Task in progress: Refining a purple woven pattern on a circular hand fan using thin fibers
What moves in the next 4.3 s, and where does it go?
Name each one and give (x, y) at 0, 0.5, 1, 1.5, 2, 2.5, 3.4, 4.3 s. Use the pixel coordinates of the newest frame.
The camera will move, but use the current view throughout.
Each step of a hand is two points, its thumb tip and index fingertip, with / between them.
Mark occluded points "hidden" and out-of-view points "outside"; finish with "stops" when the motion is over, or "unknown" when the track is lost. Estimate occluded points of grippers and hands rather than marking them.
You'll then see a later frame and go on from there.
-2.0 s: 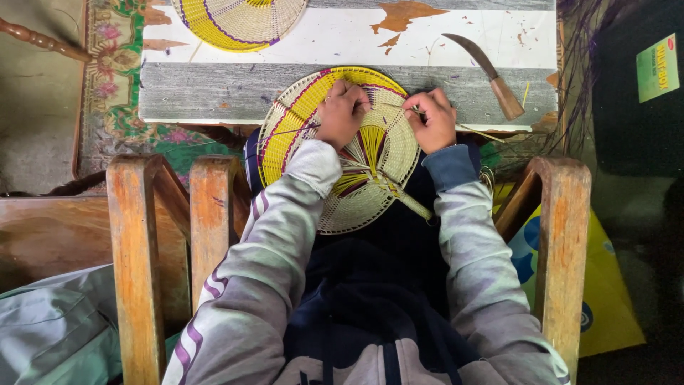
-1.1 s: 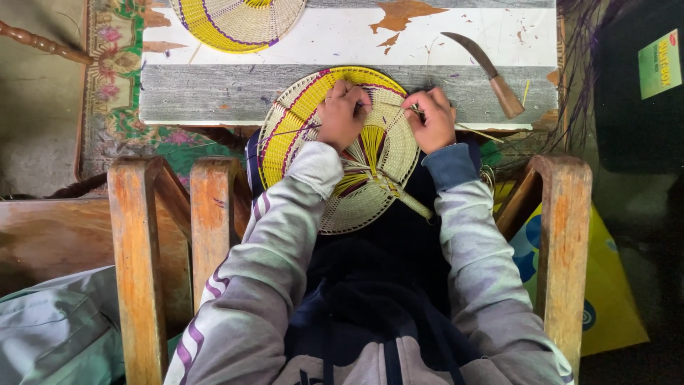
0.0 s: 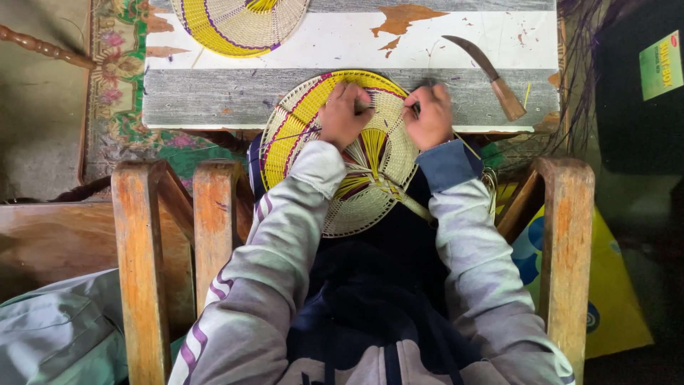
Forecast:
thin pale weaving stick: (454, 133) (444, 124) (478, 122) (447, 115) (513, 110) (479, 95) (465, 108) (479, 103)
thin purple fiber: (391, 98) (378, 106) (390, 108) (382, 111) (407, 106) (391, 113) (475, 113) (402, 94)
left hand: (373, 113)/(366, 102) (377, 126)/(370, 101) (383, 131)/(372, 96) (382, 134)/(371, 86) (382, 133)/(372, 86) (381, 129)/(373, 87) (363, 113)/(371, 89) (363, 111)/(371, 88)
right hand: (405, 109)/(410, 103) (380, 110)/(390, 110) (404, 100)/(420, 104) (388, 113)/(394, 109) (439, 100)/(453, 96) (401, 110)/(403, 108) (395, 108)/(398, 104) (404, 111)/(404, 92)

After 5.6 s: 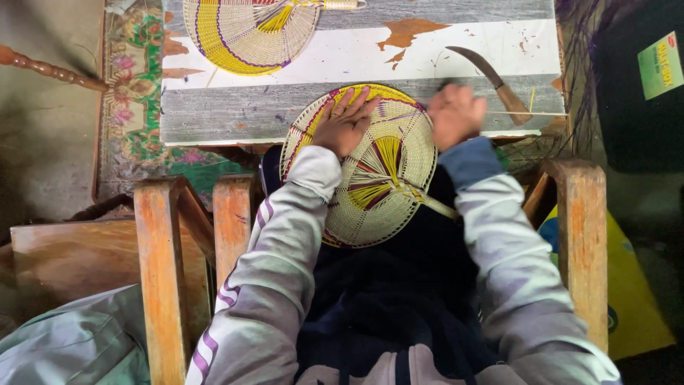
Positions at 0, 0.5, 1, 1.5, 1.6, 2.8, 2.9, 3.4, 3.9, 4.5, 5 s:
thin pale weaving stick: (500, 112) (469, 112) (514, 113) (462, 112) (463, 112) hidden hidden (460, 117) (460, 119) (463, 122) (464, 123)
thin purple fiber: (411, 112) (389, 120) (411, 116) (385, 121) (386, 121) (391, 119) (388, 119) stops
right hand: (431, 114)/(437, 111) (401, 122)/(406, 115) (452, 112)/(461, 111) (395, 117)/(406, 116) (397, 117)/(407, 115) (402, 113)/(408, 109) (394, 120)/(405, 113) stops

